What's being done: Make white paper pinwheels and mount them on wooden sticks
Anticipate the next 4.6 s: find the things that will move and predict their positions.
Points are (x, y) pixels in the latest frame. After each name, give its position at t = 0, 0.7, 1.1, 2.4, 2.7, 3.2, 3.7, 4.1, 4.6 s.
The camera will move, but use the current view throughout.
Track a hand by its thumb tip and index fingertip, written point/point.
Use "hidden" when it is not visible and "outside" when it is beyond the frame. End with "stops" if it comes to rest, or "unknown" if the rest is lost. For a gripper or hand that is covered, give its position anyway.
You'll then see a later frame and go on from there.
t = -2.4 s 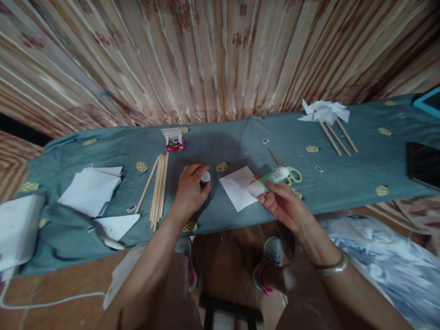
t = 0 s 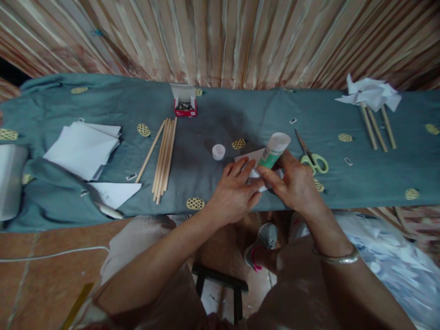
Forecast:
green and white glue stick: (272, 153) (278, 158) (281, 157) (274, 153) (274, 155) (282, 154) (278, 151) (271, 154) (285, 151)
right hand: (259, 168)/(266, 166) (263, 172)/(270, 168) (265, 173)/(272, 168) (260, 168)/(268, 162) (261, 170)/(268, 165) (267, 170)/(272, 162) (263, 166)/(270, 160) (258, 168)/(265, 164) (270, 166)/(276, 163)

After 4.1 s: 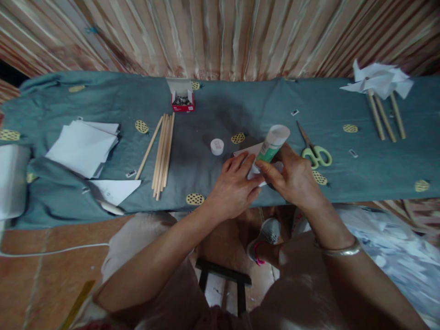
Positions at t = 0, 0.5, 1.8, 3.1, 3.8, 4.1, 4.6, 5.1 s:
green and white glue stick: (271, 148) (285, 144) (300, 152) (283, 157) (221, 140) (210, 143) stops
white glue stick cap: (217, 147) (217, 147) (251, 154) (252, 160) (195, 153) (191, 154) (186, 154) (186, 154)
white paper square with diagonal slits: (254, 164) (258, 164) (280, 173) (280, 173) (280, 173) (277, 165) (277, 155) (277, 163)
left hand: (259, 188)/(265, 179) (258, 189)/(266, 178) (255, 161)/(248, 147) (256, 171)/(252, 152) (215, 155)/(209, 145) (218, 168)/(222, 150) (248, 182)/(257, 178) (257, 189)/(261, 186)
right hand: (258, 162)/(265, 157) (270, 160)/(276, 157) (306, 151)/(301, 151) (284, 156)/(277, 154) (276, 166)/(271, 164) (278, 182)/(268, 176) (275, 185)/(267, 173) (267, 201)/(270, 184)

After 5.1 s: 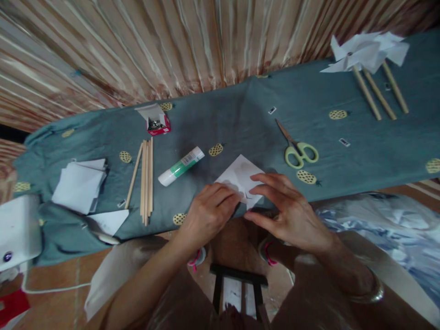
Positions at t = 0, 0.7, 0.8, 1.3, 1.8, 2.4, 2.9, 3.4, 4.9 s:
white paper square with diagonal slits: (241, 182) (241, 185) (241, 184) (240, 184) (240, 183) (240, 184) (240, 182) (243, 189) (233, 190)
left hand: (237, 203)/(242, 199) (240, 208)/(245, 200) (240, 208)/(246, 202) (239, 206)/(247, 202) (240, 202)/(247, 199) (240, 203)/(247, 200) (240, 206)/(245, 202) (238, 205)/(243, 200) (236, 208)/(236, 206)
right hand: (248, 213)/(249, 195) (250, 201)/(249, 203) (250, 199)/(249, 202) (251, 196)/(250, 199) (252, 195)/(251, 200) (253, 198)/(241, 193) (249, 199)/(236, 195) (269, 190)/(257, 172) (268, 203)/(252, 192)

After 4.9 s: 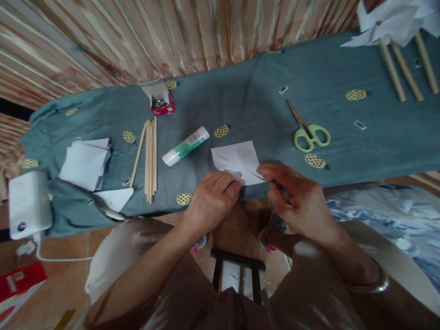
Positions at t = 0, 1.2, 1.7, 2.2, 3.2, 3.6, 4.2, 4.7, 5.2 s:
white paper square with diagonal slits: (239, 165) (241, 175) stops
left hand: (239, 189)/(239, 188) (239, 202)/(247, 194) (239, 200)/(246, 195) (240, 200)/(246, 195) (241, 200)/(245, 196) (241, 201)/(244, 196) (240, 200)/(245, 195) (228, 184)/(233, 181) (242, 199)/(245, 193)
right hand: (273, 184)/(257, 172) (253, 184)/(250, 188) (252, 183)/(248, 188) (251, 182)/(249, 187) (249, 185)/(239, 183) (250, 187)/(237, 182) (254, 190)/(238, 179) (268, 175)/(254, 162) (264, 183)/(254, 174)

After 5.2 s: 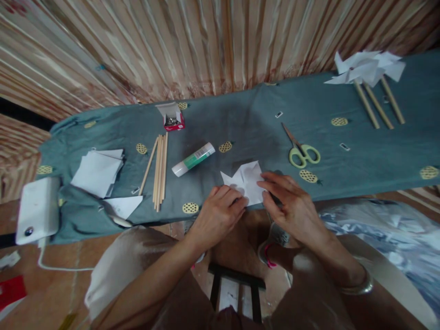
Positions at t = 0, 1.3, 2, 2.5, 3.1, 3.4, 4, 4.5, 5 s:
left hand: (245, 209)/(247, 203) (239, 214)/(245, 206) (242, 215)/(247, 207) (241, 214)/(246, 208) (242, 215)/(247, 208) (242, 215)/(246, 209) (243, 212)/(245, 207) (237, 205)/(242, 199) (241, 205)/(244, 197)
right hand: (265, 194)/(256, 186) (252, 197)/(249, 201) (250, 193)/(247, 197) (250, 193)/(247, 196) (249, 194)/(247, 195) (249, 195)/(244, 193) (250, 204)/(237, 195) (267, 187)/(260, 176) (262, 188)/(259, 179)

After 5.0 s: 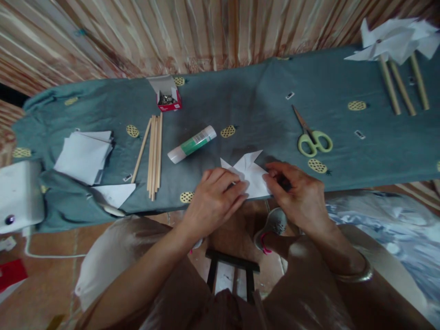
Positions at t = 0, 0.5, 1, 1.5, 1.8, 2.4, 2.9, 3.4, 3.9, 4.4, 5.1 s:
left hand: (243, 195)/(247, 186) (245, 198)/(247, 194) (243, 199)/(244, 196) (244, 202)/(252, 192) stops
right hand: (267, 177)/(264, 168) (268, 178)/(263, 169) (266, 193)/(262, 189) (259, 188)/(258, 189) (258, 186)/(257, 188) (263, 184)/(261, 184) (261, 186)/(258, 189) (261, 187)/(257, 189) (260, 189)/(255, 179) (267, 182)/(266, 169) (272, 182)/(265, 171)

